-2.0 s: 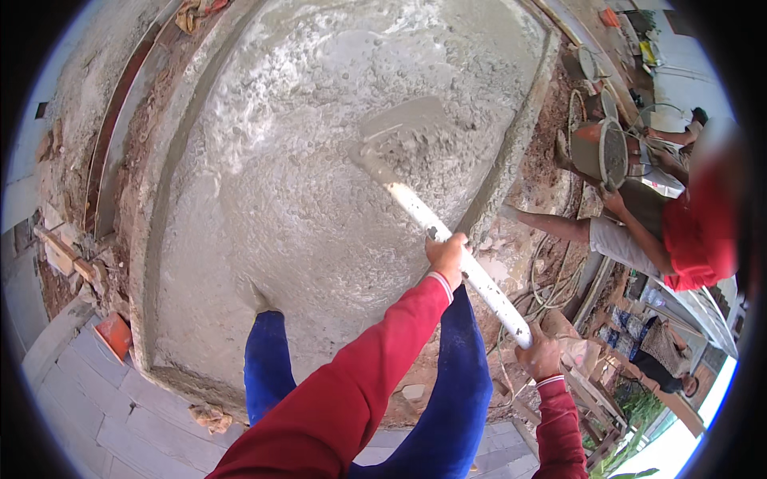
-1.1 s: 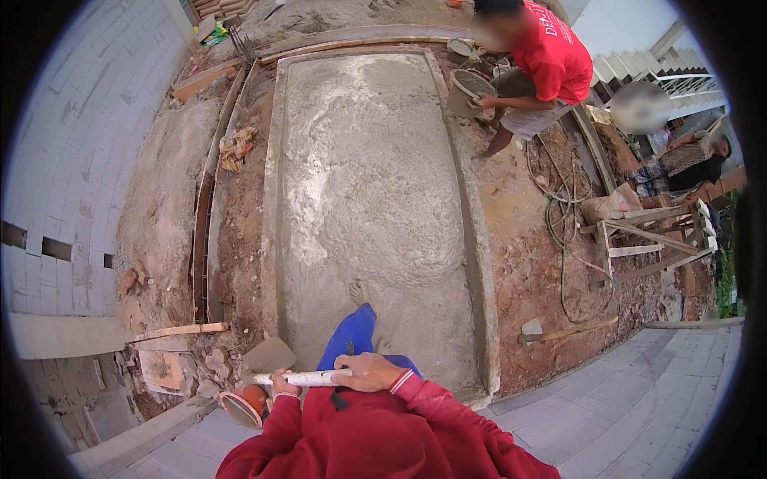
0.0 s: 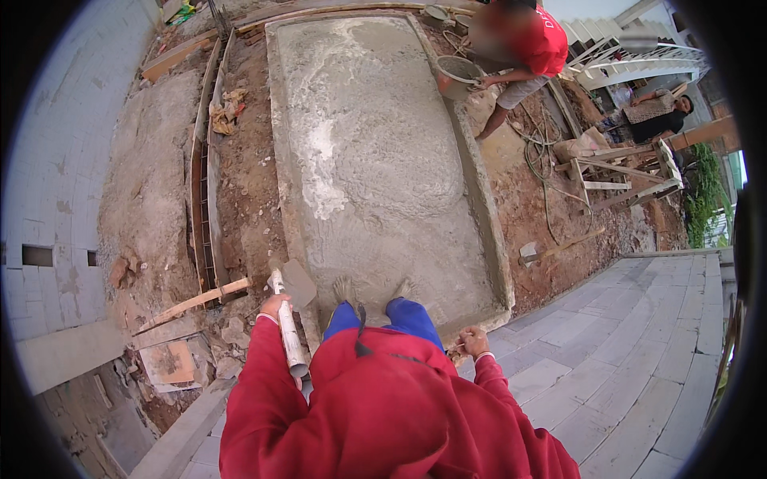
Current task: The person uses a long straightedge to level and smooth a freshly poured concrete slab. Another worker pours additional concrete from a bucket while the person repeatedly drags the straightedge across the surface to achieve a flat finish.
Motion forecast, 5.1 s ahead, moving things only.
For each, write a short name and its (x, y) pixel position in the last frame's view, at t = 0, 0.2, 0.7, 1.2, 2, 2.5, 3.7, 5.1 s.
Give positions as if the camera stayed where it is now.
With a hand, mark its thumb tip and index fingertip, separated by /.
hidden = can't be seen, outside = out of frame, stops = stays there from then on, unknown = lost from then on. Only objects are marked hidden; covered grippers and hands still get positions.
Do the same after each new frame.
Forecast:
hoe with white and yellow handle: (285, 316) (291, 301) (272, 278) (271, 270) (280, 267) (277, 271) hidden (288, 263)
left hand: (289, 296)/(287, 296) (298, 290)/(296, 291) (275, 275)/(276, 278) (269, 267)/(274, 276) (277, 262)/(281, 267) (272, 259)/(278, 262) (301, 231)/(302, 233) (282, 248)/(279, 251)
right hand: (460, 332)/(459, 335) (462, 357)/(459, 359) (433, 356)/(430, 358) (425, 363)/(423, 364) (419, 362)/(421, 359) (461, 269)/(458, 269) (420, 339)/(420, 339) (435, 319)/(433, 321)

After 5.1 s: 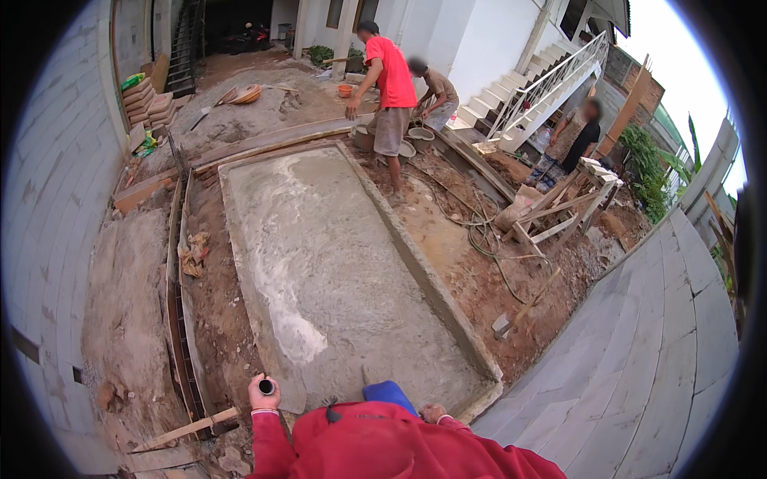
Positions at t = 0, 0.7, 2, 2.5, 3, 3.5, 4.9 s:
hoe with white and yellow handle: (268, 386) (266, 391) (251, 383) (246, 384) (252, 375) (249, 380) (287, 390)
left hand: (261, 373)/(258, 376) (259, 378)/(257, 380) (246, 369)/(247, 373) (243, 370)/(244, 374) (245, 361)/(246, 368) (245, 366)/(244, 370) (287, 378)/(286, 380)
right hand: (420, 410)/(420, 412) (423, 419)/(424, 421) (416, 413)/(417, 414) (411, 413)/(414, 416) (413, 414)/(413, 418) (412, 413)/(412, 417) (393, 362)/(393, 370)

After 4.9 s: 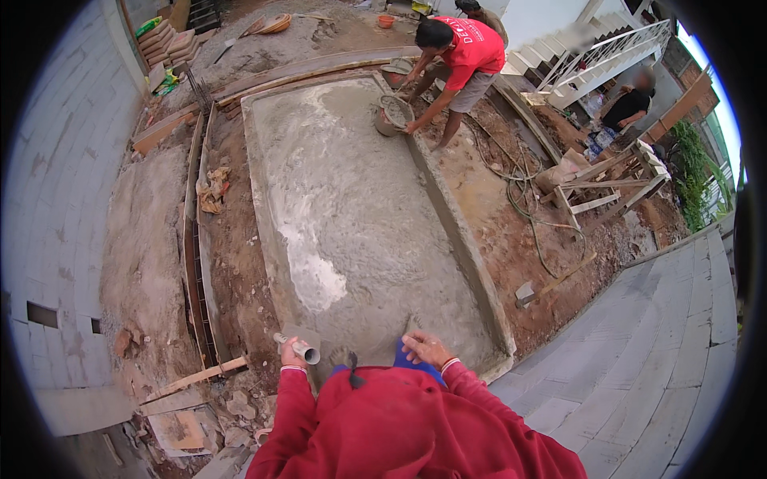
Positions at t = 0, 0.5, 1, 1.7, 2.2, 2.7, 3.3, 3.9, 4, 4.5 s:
hoe with white and yellow handle: (295, 346) (361, 305) (379, 255) (371, 277) (376, 223) (419, 172) (359, 281) (416, 175) (405, 164) (319, 142)
left hand: (296, 334)/(295, 336) (374, 308)/(374, 312) (389, 257)/(393, 262) (355, 281)/(357, 285) (372, 230)/(371, 235) (427, 164)/(427, 169) (354, 282)/(355, 283) (422, 173)/(423, 176) (414, 161)/(413, 164) (334, 149)/(324, 152)
right hand: (406, 339)/(406, 344) (385, 322)/(392, 331) (412, 276)/(410, 276) (416, 264)/(415, 265) (411, 199)/(410, 203) (464, 153)/(458, 153) (392, 259)/(393, 261) (458, 155)/(453, 157) (453, 150)/(447, 152) (340, 163)/(342, 157)

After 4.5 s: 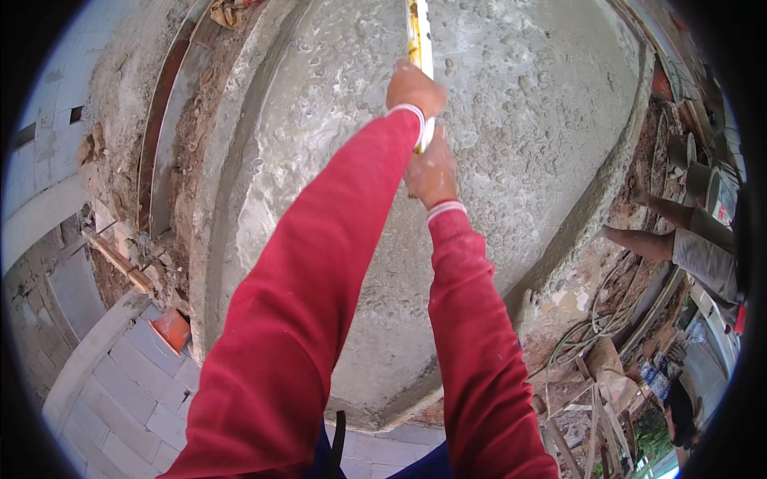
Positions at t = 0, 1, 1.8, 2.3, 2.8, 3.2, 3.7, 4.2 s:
hoe with white and yellow handle: (419, 48) (545, 129) (572, 155) (620, 129) (562, 219) (537, 41) (524, 156) (468, 178)
left hand: (442, 93)/(415, 76) (546, 142)/(531, 133) (571, 174)/(561, 167) (625, 152)/(617, 143) (560, 259)/(550, 251) (551, 68)/(540, 62) (538, 202)/(525, 193) (495, 216)/(487, 216)
right hand: (414, 149)/(436, 134) (515, 239)/(522, 229) (527, 261)/(536, 256) (575, 227)/(587, 223) (497, 338)/(508, 334) (512, 170)/(528, 160) (503, 306)/(514, 295) (479, 328)/(493, 311)

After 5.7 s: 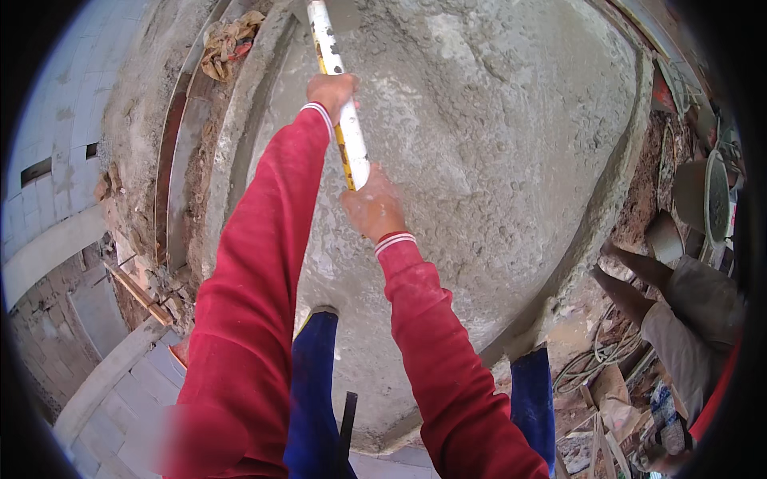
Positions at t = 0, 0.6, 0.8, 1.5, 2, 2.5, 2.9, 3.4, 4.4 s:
hoe with white and yellow handle: (334, 78) (446, 299) (381, 145) (460, 336) (340, 144) (447, 346) (335, 169) (443, 331) (208, 434)
left hand: (364, 95)/(357, 100) (474, 344)/(459, 328) (416, 187)/(405, 183) (478, 366)/(468, 356) (365, 148)/(357, 150) (469, 375)/(452, 365) (359, 181)/(338, 171) (463, 332)/(452, 330) (207, 408)/(207, 409)
right hand: (357, 205)/(373, 188) (458, 435)/(476, 417) (414, 305)/(430, 288) (446, 458)/(463, 448) (378, 261)/(390, 246) (445, 467)/(458, 456) (321, 283)/(326, 278) (451, 440)/(457, 432) outside/(281, 475)

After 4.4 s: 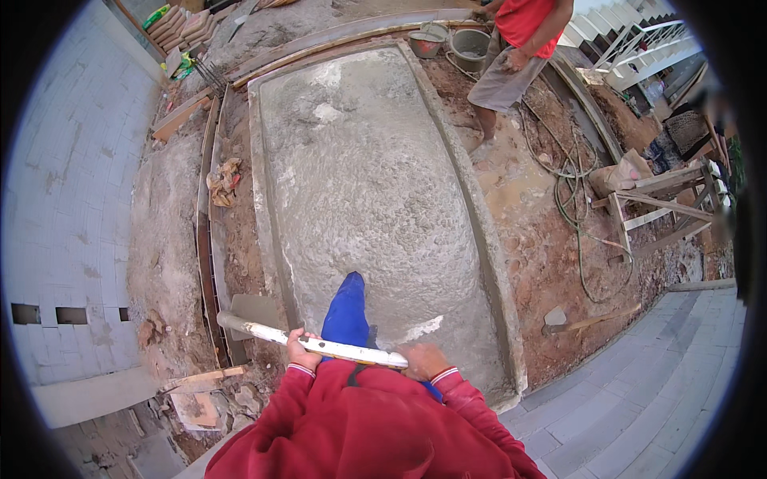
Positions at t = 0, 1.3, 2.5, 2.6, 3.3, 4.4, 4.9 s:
hoe with white and yellow handle: (306, 344) (267, 426) (261, 416) (262, 415) (271, 389) (255, 371) (251, 333)
left hand: (298, 326)/(300, 333) (261, 406)/(266, 411) (257, 390)/(264, 394) (258, 390)/(264, 394) (251, 380)/(255, 383) (250, 344)/(250, 346) (255, 329)/(256, 330)
right hand: (403, 368)/(398, 352) (306, 441)/(298, 429) (300, 441)/(296, 430) (300, 440)/(296, 428) (379, 376)/(387, 371) (421, 403)/(424, 400) (399, 398)/(399, 398)

